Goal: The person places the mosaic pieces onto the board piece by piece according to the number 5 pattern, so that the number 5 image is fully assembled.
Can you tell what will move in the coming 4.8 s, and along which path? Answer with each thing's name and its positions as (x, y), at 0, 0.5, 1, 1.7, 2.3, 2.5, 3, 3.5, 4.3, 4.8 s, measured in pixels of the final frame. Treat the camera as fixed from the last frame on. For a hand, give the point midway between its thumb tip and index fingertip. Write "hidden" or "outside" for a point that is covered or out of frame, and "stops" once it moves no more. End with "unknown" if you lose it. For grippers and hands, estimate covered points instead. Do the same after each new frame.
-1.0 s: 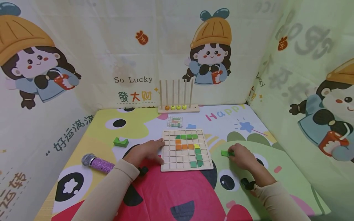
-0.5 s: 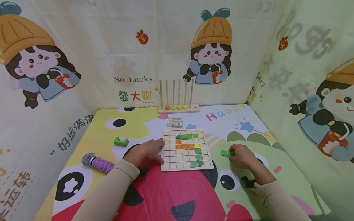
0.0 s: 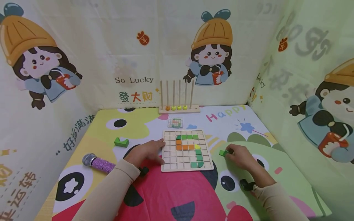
dark green square tile: (226, 153) (211, 154) (196, 157) (186, 163) stops
dark green quarter-round tile: hidden hidden (236, 159) (236, 159) (236, 159) (236, 159) (236, 159) (236, 159) (236, 158) (226, 157)
right hand: (228, 156) (213, 155) (197, 158) (187, 164) (186, 166) (186, 166) (199, 161) (222, 158) (237, 161) (227, 160)

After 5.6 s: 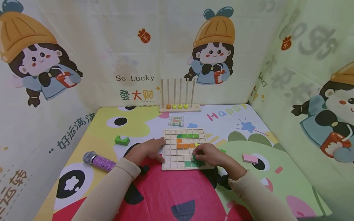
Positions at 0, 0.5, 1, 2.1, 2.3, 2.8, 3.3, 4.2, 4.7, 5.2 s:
dark green quarter-round tile: (194, 157) (180, 162) stops
light green square tile: (223, 151) (223, 151) (223, 151) (223, 151) (223, 151) (223, 151) (222, 152) (204, 152) (190, 154) (181, 156)
right hand: (194, 159) (180, 163) (180, 165) (189, 159) (197, 158) (220, 153) (224, 155) (205, 155) (190, 156) (181, 158)

